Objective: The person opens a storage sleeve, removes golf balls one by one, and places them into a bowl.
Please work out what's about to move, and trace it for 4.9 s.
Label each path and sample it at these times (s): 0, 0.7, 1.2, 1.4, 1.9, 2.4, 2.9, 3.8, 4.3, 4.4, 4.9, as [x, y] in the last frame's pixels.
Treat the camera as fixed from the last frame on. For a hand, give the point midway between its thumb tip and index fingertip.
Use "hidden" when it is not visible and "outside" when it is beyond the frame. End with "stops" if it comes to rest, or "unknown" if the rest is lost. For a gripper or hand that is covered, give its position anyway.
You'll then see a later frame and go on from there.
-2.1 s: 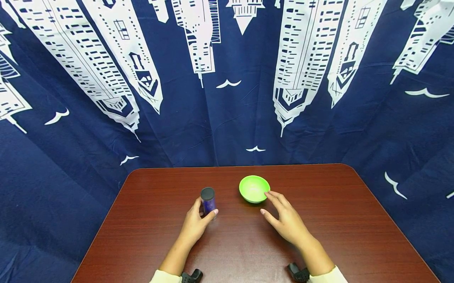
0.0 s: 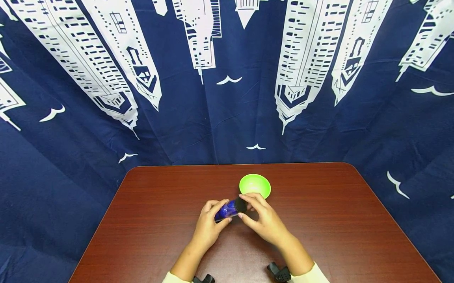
clear plastic storage sleeve: [228, 211] [230, 214] [230, 215] [230, 215] [230, 214] [229, 213] [224, 208] [221, 206] stops
round black cap: [240, 206] [243, 212] [244, 214] [245, 213] [244, 212] [247, 208] [256, 201] [275, 193] [278, 199] [278, 201] [278, 205]
blue golf ball: [233, 208] [236, 212] [236, 213] [237, 213] [236, 213] [235, 210] [231, 203] [226, 198] stops
right hand: [244, 206] [245, 213] [246, 214] [246, 214] [246, 213] [248, 208] [258, 202] [277, 191] [281, 197] [281, 199] [281, 204]

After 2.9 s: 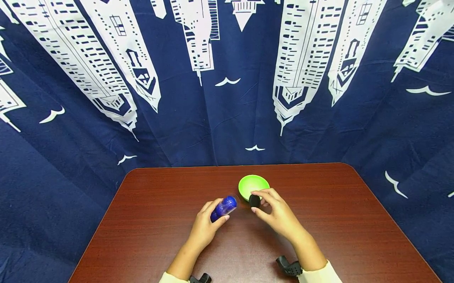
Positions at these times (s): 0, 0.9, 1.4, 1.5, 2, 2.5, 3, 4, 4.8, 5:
round black cap: [255, 201] [274, 193] [276, 199] [277, 201] [276, 205] stops
blue golf ball: [230, 204] [225, 199] [225, 198] [225, 198] [225, 198] [224, 198] [224, 199] [233, 202] [238, 208] [237, 209]
blue golf ball: [215, 216] [213, 214] [213, 214] [213, 214] [213, 214] [212, 213] [211, 214] [214, 212] [213, 205] [213, 206]
right hand: [257, 202] [276, 191] [280, 197] [280, 200] [280, 204] [281, 201] [283, 191] [258, 201] [250, 207] [250, 208]

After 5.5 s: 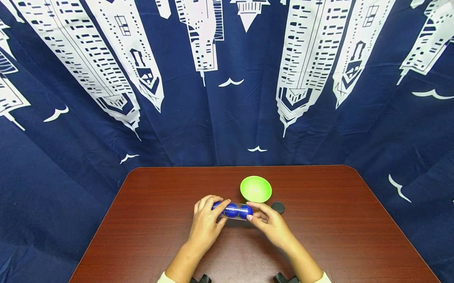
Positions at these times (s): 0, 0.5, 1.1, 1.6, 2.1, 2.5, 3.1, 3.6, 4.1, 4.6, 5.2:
clear plastic storage sleeve: [231, 211] [230, 210] [228, 211] [227, 206] [226, 203] [223, 202] [220, 202] [221, 203] [222, 204] stops
blue golf ball: [245, 211] [246, 211] [247, 209] [253, 196] [256, 189] [252, 188] stops
blue golf ball: [232, 211] [232, 210] [225, 211] [224, 207] [222, 205] [220, 204] [217, 204] [218, 205] [219, 206] stops
left hand: [233, 210] [233, 211] [233, 211] [232, 206] [231, 203] [228, 203] [226, 203] [227, 203] [228, 204] stops
right hand: [252, 210] [252, 210] [254, 207] [259, 195] [261, 189] [256, 188] [253, 190] [255, 191] [255, 189] [258, 188] [258, 193]

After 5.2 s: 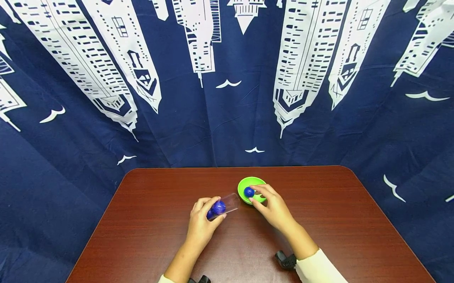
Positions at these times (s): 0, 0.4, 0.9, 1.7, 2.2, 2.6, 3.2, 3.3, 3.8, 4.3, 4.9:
blue golf ball: [219, 208] [220, 205] [221, 203] [222, 206] [225, 206] [237, 208] [241, 209] [241, 209] [241, 210] [241, 209] [252, 197]
blue golf ball: [211, 213] [210, 206] [209, 202] [210, 203] [211, 204] [221, 207] [227, 208] [227, 208] [223, 209] [211, 208] [207, 210]
right hand: [255, 194] [254, 197] [251, 202] [247, 206] [247, 207] [248, 208] [248, 209] [247, 209] [247, 210] [247, 208] [257, 195]

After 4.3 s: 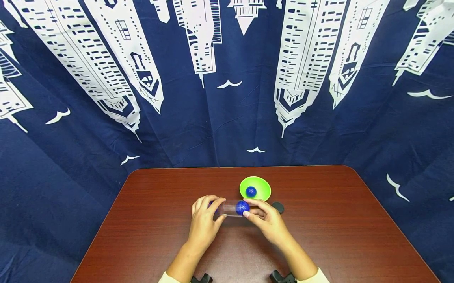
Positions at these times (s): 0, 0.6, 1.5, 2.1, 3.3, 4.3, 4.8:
clear plastic storage sleeve: [226, 208] [222, 204] stops
blue golf ball: [243, 208] [253, 196] [260, 189] [261, 191] stops
left hand: [231, 208] [226, 205] stops
right hand: [249, 207] [258, 195] [263, 189] [264, 192] [261, 193] [265, 186] [261, 192]

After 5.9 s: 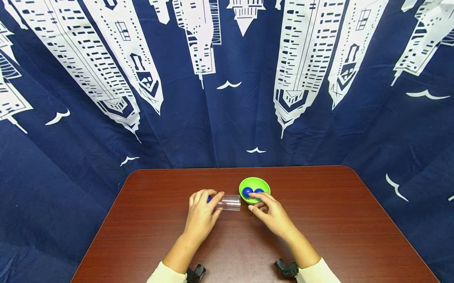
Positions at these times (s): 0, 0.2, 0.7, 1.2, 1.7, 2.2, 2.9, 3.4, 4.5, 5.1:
blue golf ball: [210, 200] [210, 200] [211, 199] [222, 203] [242, 206] [244, 207] [246, 203] [249, 196] [255, 193] [254, 196]
right hand: [253, 201] [251, 203] [248, 204] [249, 205] [250, 206] [249, 206] [250, 203] [254, 195] stops

